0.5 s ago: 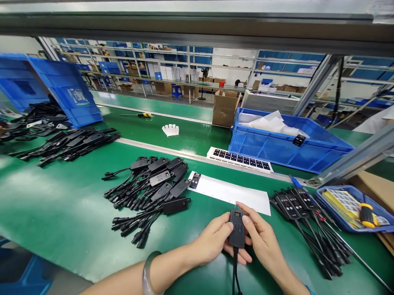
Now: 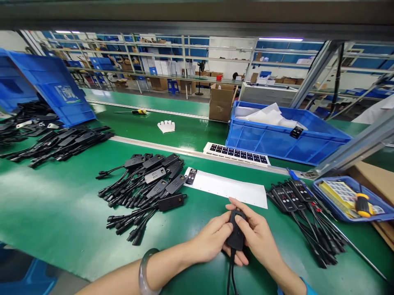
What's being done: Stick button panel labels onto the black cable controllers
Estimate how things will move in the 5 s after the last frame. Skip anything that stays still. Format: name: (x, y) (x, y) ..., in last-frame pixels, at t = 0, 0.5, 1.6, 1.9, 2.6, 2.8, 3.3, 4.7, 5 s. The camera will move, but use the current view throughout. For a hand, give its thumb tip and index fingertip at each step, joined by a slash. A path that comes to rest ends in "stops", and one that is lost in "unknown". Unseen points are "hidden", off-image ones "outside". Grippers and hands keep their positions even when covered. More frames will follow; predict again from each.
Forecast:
right hand: (236, 215)/(229, 199) (240, 222)/(227, 202) stops

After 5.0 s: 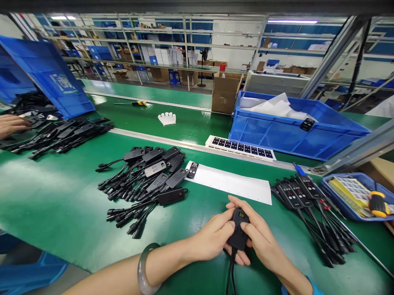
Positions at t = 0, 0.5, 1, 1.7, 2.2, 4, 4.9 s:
black cable controller: (239, 229) (240, 229) (242, 230) (238, 230) (233, 223) hidden (232, 218)
white label backing strip: (229, 183) (229, 183) (229, 183) (229, 183) (229, 183) (220, 186) (233, 193)
left hand: (242, 220)/(250, 218) (242, 233)/(252, 217) (240, 249)/(257, 218) (247, 227)/(244, 212) unknown
right hand: (243, 221)/(229, 199) (244, 222)/(229, 198) (246, 223)/(230, 198) (240, 215)/(230, 197) (238, 213)/(230, 193) (242, 200)/(246, 184) (211, 182)/(207, 180)

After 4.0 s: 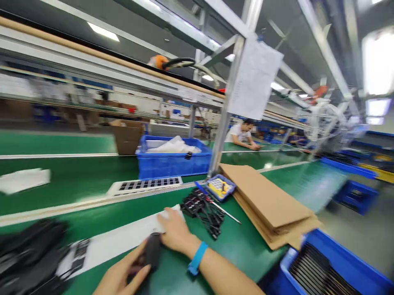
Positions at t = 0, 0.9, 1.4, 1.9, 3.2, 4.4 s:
black cable controller: hidden (145, 264) hidden hidden (148, 248) (139, 253)
black button panel label: (80, 255) hidden hidden (87, 260) (159, 150) (151, 230)
white label backing strip: (128, 238) (142, 236) (128, 246) (107, 261) (177, 139) hidden
right hand: (156, 236)/(159, 218) (113, 240)/(109, 241) unknown

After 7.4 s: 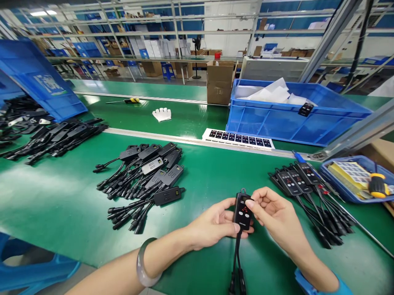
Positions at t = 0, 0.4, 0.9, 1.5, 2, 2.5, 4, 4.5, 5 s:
black cable controller: (243, 212) (242, 213) (242, 214) (243, 214) (242, 215) (239, 210) (237, 213) (232, 209) (231, 213)
black button panel label: (244, 212) (244, 213) (244, 213) (243, 213) (244, 209) (239, 209) (237, 211) (232, 208) (232, 212)
left hand: (247, 230)/(249, 205) (248, 229)/(249, 207) (248, 231)/(248, 208) (248, 230)/(246, 210) (254, 233)/(249, 221) (251, 229)/(245, 210) (244, 212)/(241, 205) unknown
right hand: (246, 200)/(253, 205) (245, 201)/(252, 207) (245, 201)/(252, 207) (252, 191)/(256, 188) (232, 206)/(233, 196) (249, 191)/(232, 192) (237, 205)/(229, 196) (233, 208)/(226, 196) (234, 209)/(226, 194)

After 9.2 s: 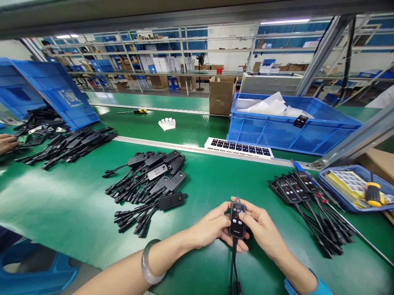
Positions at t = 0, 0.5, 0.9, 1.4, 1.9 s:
black cable controller: (238, 220) (239, 219) (238, 219) (232, 211) (231, 205)
black button panel label: (238, 220) (239, 218) (238, 218) (232, 210) (231, 205)
left hand: (238, 222)/(242, 213) (239, 235)/(246, 211) (238, 235)/(246, 211) (230, 205)/(238, 203) (229, 199)/(237, 199)
right hand: (236, 210)/(228, 200) (237, 211)/(231, 200) (237, 210)/(231, 197) (230, 219)/(231, 191) (227, 222)/(234, 191)

